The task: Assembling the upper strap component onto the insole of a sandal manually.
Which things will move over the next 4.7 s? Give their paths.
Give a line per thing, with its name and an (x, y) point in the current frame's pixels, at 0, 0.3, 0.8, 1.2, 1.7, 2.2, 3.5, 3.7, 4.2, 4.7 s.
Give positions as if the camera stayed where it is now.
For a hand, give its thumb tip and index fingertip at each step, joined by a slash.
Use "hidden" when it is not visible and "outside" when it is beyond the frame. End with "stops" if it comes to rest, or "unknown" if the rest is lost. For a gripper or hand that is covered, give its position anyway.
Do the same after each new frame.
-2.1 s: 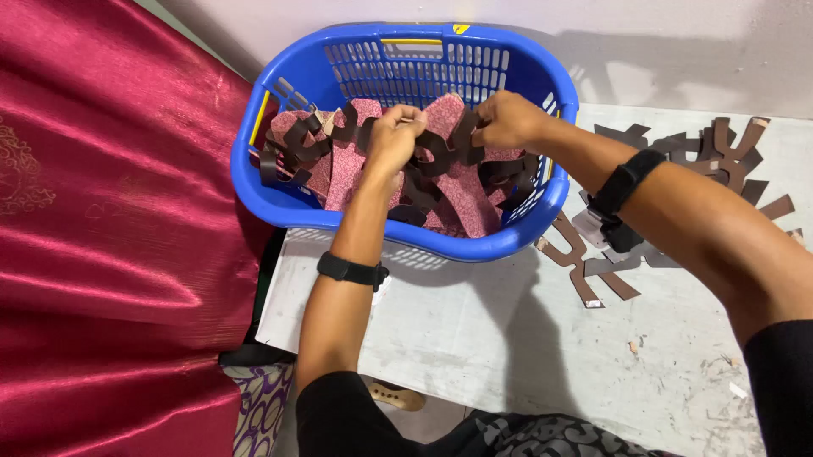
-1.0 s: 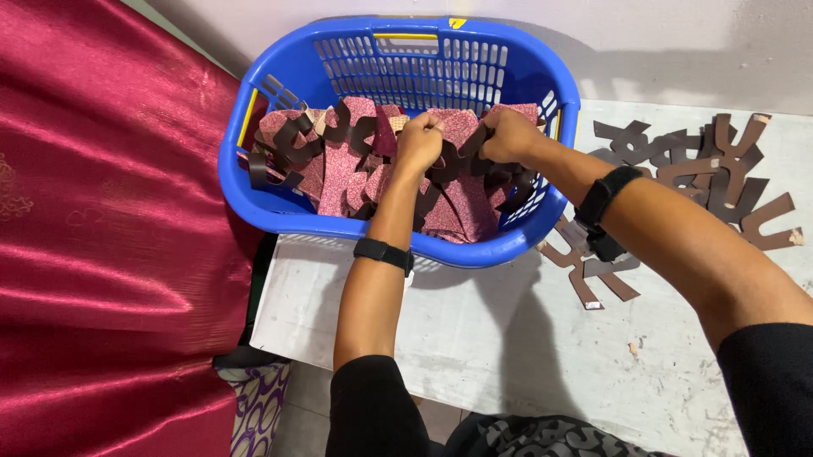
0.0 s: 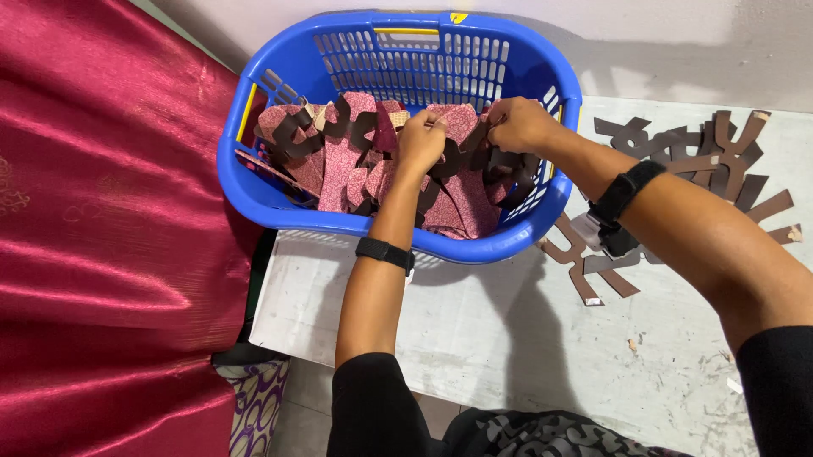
pink insole with dark brown strap attached: (462, 165) (458, 165) (456, 164) (452, 169) (439, 168) (438, 165) (444, 168) (442, 169) (445, 169) (450, 170)
left hand: (445, 120)/(439, 123) (448, 120)/(441, 124) (452, 126)/(433, 115) (439, 119)/(425, 110) (405, 112)/(403, 114) (420, 130)/(420, 136) (426, 135)/(427, 137) (427, 135)/(428, 135) (430, 132)/(427, 129) (440, 133)/(438, 137)
right hand: (494, 138)/(492, 128) (498, 137)/(494, 131) (502, 137)/(498, 131) (521, 134)/(518, 119) (558, 132)/(557, 117) (493, 150)/(481, 130) (457, 148)/(458, 139) (457, 148)/(457, 139) (459, 148)/(459, 135) (469, 151)/(471, 139)

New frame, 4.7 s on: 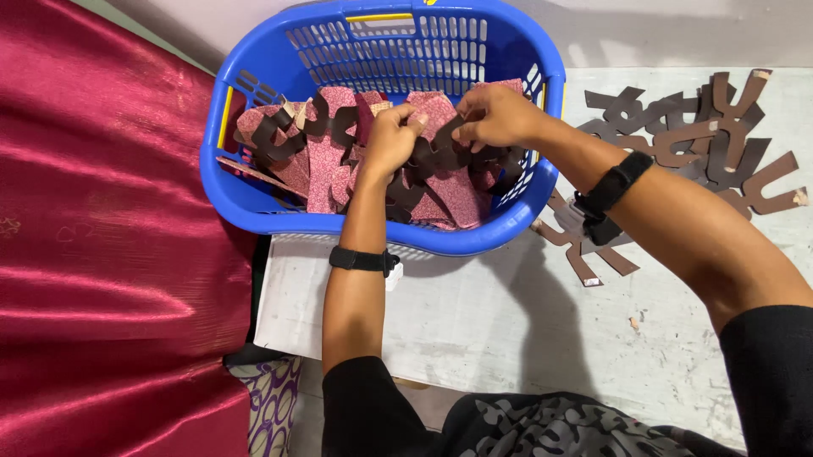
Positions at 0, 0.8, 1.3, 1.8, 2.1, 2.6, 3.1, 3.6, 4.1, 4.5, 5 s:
pink insole with dark brown strap attached: (442, 155) (472, 156) (470, 152) (471, 149) (470, 149) (470, 150) (459, 153) (468, 154) stops
left hand: (426, 117)/(426, 121) (469, 115)/(467, 117) (463, 109)/(453, 116) (462, 107)/(448, 120) (453, 105)/(447, 116) (454, 104)/(443, 101) (432, 109)/(425, 99) (405, 146)/(394, 122) (559, 312)/(564, 304) (737, 356)/(733, 354) outside
right hand: (458, 134)/(459, 120) (492, 143)/(497, 132) (488, 137)/(494, 134) (488, 133)/(490, 137) (489, 135)/(497, 128) (496, 131)/(505, 119) (517, 129)/(518, 111) (619, 179)/(610, 160) outside outside outside

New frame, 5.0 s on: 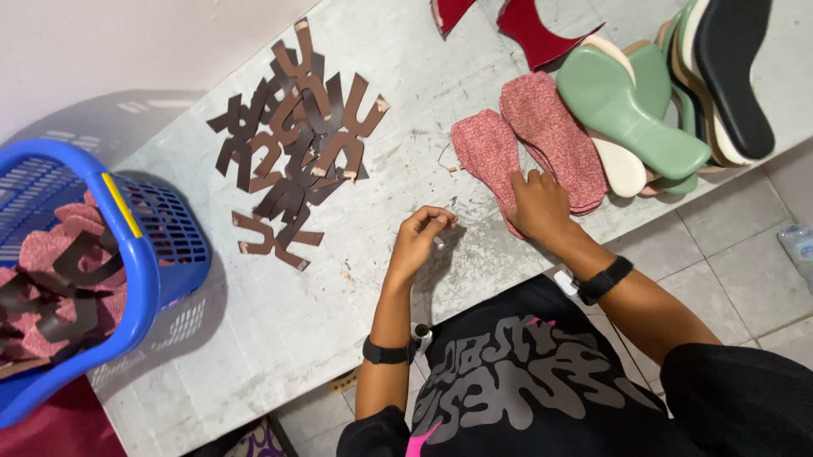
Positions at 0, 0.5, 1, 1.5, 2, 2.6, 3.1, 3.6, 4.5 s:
pink speckled insole: (498, 169) (484, 164) (340, 241) (273, 274) (258, 285) (253, 292) (253, 288) (258, 283) (259, 280)
brown H-shaped strap with glued tips: (348, 135) (348, 135) (348, 135) (348, 135) (344, 149) (362, 153) (340, 160) (352, 170) (327, 189)
left hand: (443, 218)/(451, 218) (439, 212)/(439, 201) (322, 232)/(337, 216) (249, 262)/(270, 247) (234, 272)/(254, 257) (235, 280)/(253, 267) (238, 274)/(256, 262) (243, 270)/(263, 258) (245, 269)/(262, 257)
right hand: (509, 213)/(516, 180) (497, 214)/(507, 181) (383, 283)/(378, 250) (322, 303)/(323, 283) (329, 170)/(312, 156) (341, 167)/(341, 152) (333, 167)/(332, 160) (350, 186)/(339, 160) (358, 211)/(351, 201)

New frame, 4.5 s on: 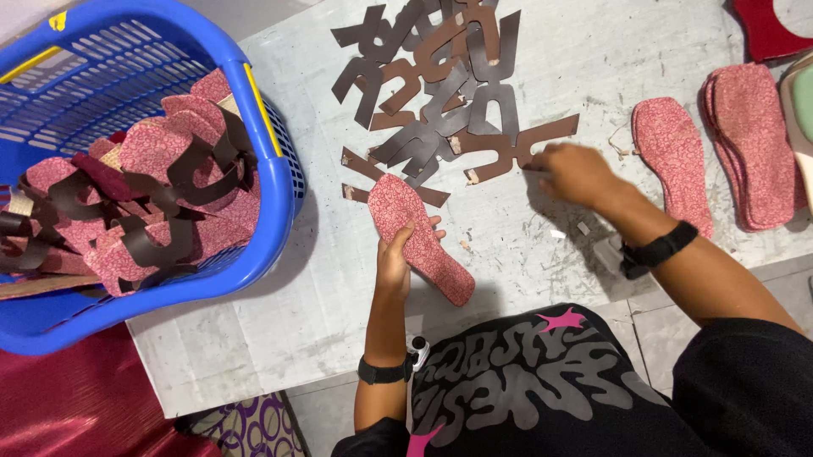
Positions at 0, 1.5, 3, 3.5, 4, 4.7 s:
pink speckled insole: (418, 239) (403, 236) (400, 235) stops
dark brown H-shaped strap with tan underside: (418, 69) (418, 69) (440, 71) (423, 51) (387, 39) (392, 39)
dark brown H-shaped strap: (368, 36) (368, 36) (368, 36) (368, 36) (331, 42) (325, 71)
left hand: (408, 222)/(420, 211) (390, 219)/(402, 207) (386, 218)/(398, 206) stops
right hand: (540, 182)/(533, 168) (460, 65)/(458, 56) (442, 71)/(430, 56) (427, 27)/(429, 22) (421, 81)/(411, 70) (457, 22)/(445, 11)

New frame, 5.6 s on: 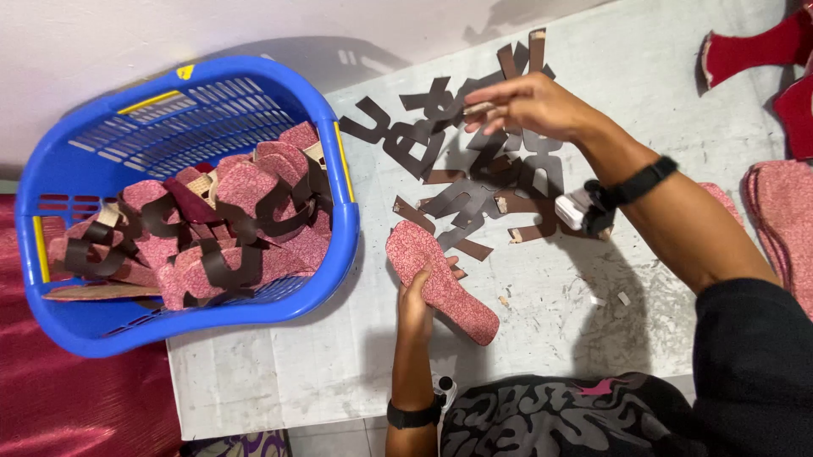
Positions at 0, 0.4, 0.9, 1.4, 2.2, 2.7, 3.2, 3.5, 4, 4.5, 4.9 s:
pink speckled insole: (440, 282) (462, 298) (564, 338) (632, 380) (712, 373) (742, 388) (719, 375) (713, 359) (717, 342) (723, 350) (718, 359)
dark brown H-shaped strap with tan underside: (465, 112) (577, 170) (649, 370) (672, 382) (737, 337) (763, 349) (732, 330) (731, 317) (716, 289) (737, 305) (715, 312)
left hand: (427, 264)/(437, 251) (451, 286)/(463, 257) (563, 322)/(571, 297) (646, 378)/(640, 347) (726, 366)/(724, 348) (754, 367)/(756, 355) (726, 353)/(721, 337) (704, 326)/(716, 326) (693, 310)/(687, 295) (683, 320)/(658, 283) (679, 311)/(660, 281)
right hand: (508, 110)/(472, 102) (595, 161)/(585, 154) (646, 341)/(608, 329) (617, 342)/(597, 314) (795, 366)/(782, 336) outside (778, 334)/(780, 313) (781, 324)/(784, 308) (757, 298)/(757, 287) (739, 298)/(746, 289) (734, 313)/(740, 301)

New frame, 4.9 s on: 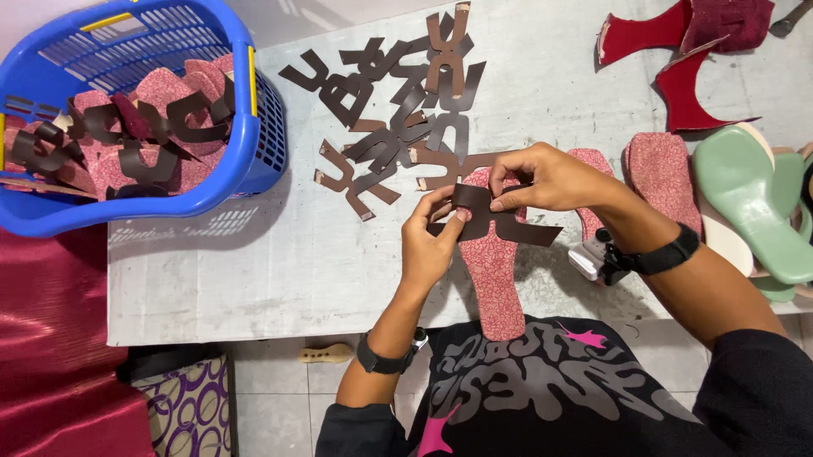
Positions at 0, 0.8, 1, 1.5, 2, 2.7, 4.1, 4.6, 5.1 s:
pink speckled insole: (489, 254) (489, 252) (487, 253) (483, 251) (475, 232) (477, 231) (479, 254) stops
dark brown H-shaped strap with tan underside: (489, 213) (488, 214) (484, 214) (478, 216) (480, 215) (479, 224) (488, 234) stops
left hand: (465, 213)/(456, 188) (465, 212)/(453, 190) (462, 213)/(448, 191) (457, 219)/(459, 204) (451, 214)/(450, 201) (460, 215)/(457, 201) (464, 223)/(468, 207) stops
right hand: (495, 209)/(502, 200) (491, 211)/(498, 198) (488, 210)/(493, 193) (482, 214)/(485, 194) (499, 183)/(506, 165) (516, 188)/(500, 163) (505, 202)/(498, 204) (499, 202)/(493, 203) (500, 210)/(502, 209)

